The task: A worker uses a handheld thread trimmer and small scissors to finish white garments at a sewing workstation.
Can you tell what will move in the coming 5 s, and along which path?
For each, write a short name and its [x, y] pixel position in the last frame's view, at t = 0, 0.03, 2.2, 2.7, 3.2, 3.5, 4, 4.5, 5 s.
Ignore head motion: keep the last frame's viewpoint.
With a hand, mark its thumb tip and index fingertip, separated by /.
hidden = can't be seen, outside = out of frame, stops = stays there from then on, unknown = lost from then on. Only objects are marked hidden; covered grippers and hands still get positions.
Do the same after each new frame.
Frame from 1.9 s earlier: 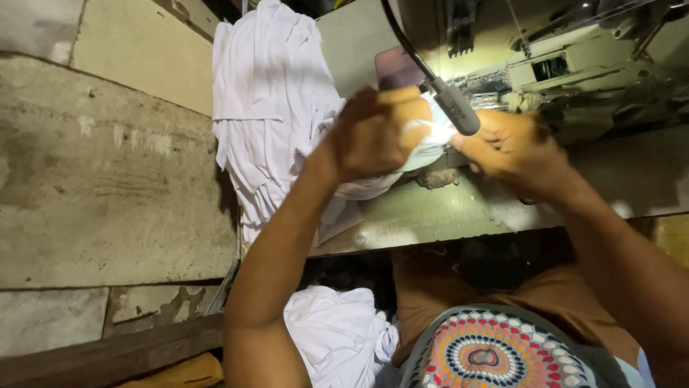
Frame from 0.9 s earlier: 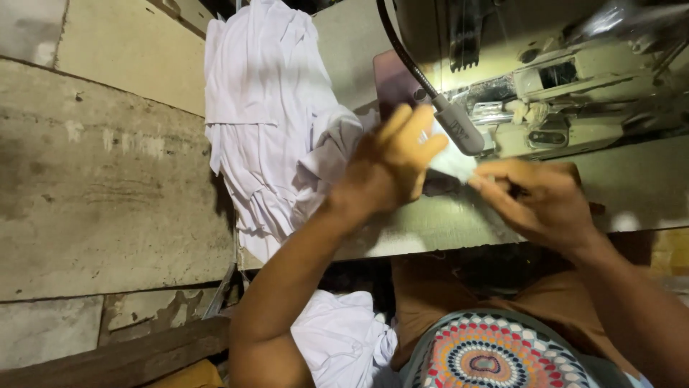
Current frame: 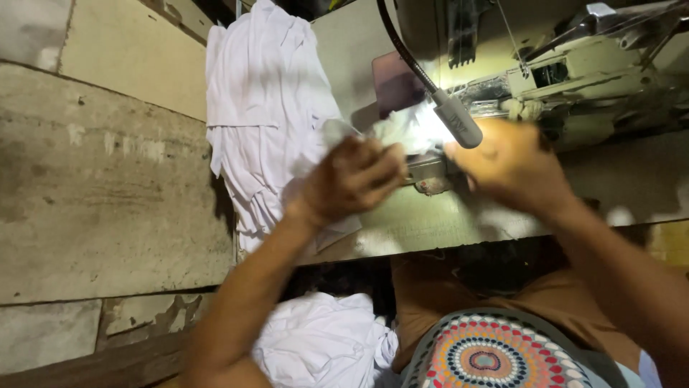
white garment: [390, 131] [393, 129] [334, 158] [329, 151] [335, 150] [328, 171] [324, 176] [322, 165] [379, 172]
yellow-handled thread snips: [556, 194] [556, 194] [556, 194] [556, 194] [556, 194] [527, 208] [418, 159] [400, 149] [422, 180]
left hand: [392, 149]/[393, 162] [389, 157]/[384, 163] [428, 106]/[428, 88] [424, 85]/[428, 77] [377, 125]/[377, 123] [377, 144]/[381, 152] [379, 155]/[383, 170] [379, 159]/[367, 172] [380, 151]/[383, 156]
right hand: [452, 149]/[488, 167] [447, 164]/[470, 177] unknown

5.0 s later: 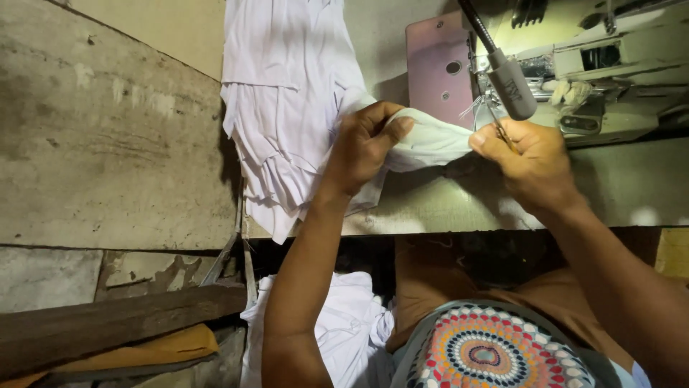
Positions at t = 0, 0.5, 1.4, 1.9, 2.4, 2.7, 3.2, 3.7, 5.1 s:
white garment: [404, 145] [407, 148] [390, 147] [382, 151] [421, 162] [434, 162] [394, 98] [381, 107] [370, 131]
yellow-handled thread snips: [502, 131] [507, 145] [546, 157] [472, 208] [582, 141] [577, 154] [527, 164] [495, 181] [465, 234]
left hand: [410, 121]/[411, 128] [417, 118]/[417, 125] [386, 169]/[386, 159] [381, 211]/[387, 209] [352, 119]/[359, 121] [381, 178]/[406, 164] [425, 157]/[425, 149] [397, 157]/[402, 143] [393, 171]/[388, 159]
right hand: [477, 137]/[485, 159] [478, 143]/[488, 164] [507, 153]/[507, 143] [468, 182]/[454, 180] [540, 126]/[549, 165] [550, 122]/[566, 128] [500, 148]/[496, 161] [467, 177]/[468, 159] [455, 206]/[451, 206]

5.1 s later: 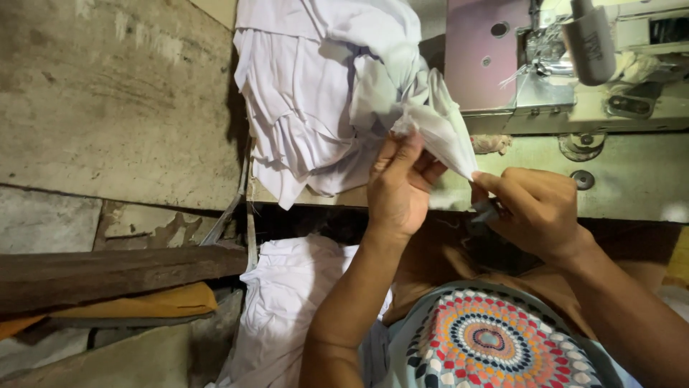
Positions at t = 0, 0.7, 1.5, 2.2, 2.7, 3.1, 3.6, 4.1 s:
yellow-handled thread snips: [495, 210] [495, 155] [492, 149] [494, 147] [497, 144] [501, 143] [493, 142] [502, 141]
left hand: [418, 138]/[414, 125] [424, 138]/[400, 112] [446, 141]/[417, 108] [455, 140]/[436, 113] [448, 134]/[448, 135] [451, 138]/[427, 110] [444, 139]/[430, 125] [445, 136]/[422, 110]
right hand: [481, 182]/[477, 182] [473, 163]/[471, 143] [474, 161]/[478, 150] [476, 156]/[488, 147] [481, 151]/[486, 149] [472, 150]/[490, 149] [472, 153]/[487, 153] [478, 150]/[488, 151]

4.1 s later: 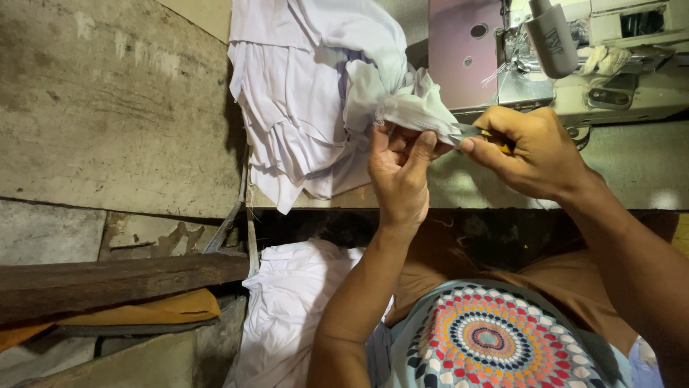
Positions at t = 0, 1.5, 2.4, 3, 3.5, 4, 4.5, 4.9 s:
yellow-handled thread snips: [487, 135] [472, 137] [487, 125] [482, 134] [483, 133] [480, 134] [485, 134] [497, 139]
left hand: [431, 133]/[408, 109] [426, 134]/[419, 119] [428, 133]/[406, 109] [428, 133]/[414, 121] [429, 133]/[411, 117] [437, 134]/[420, 121] [446, 138]/[418, 118] [452, 135]/[426, 118]

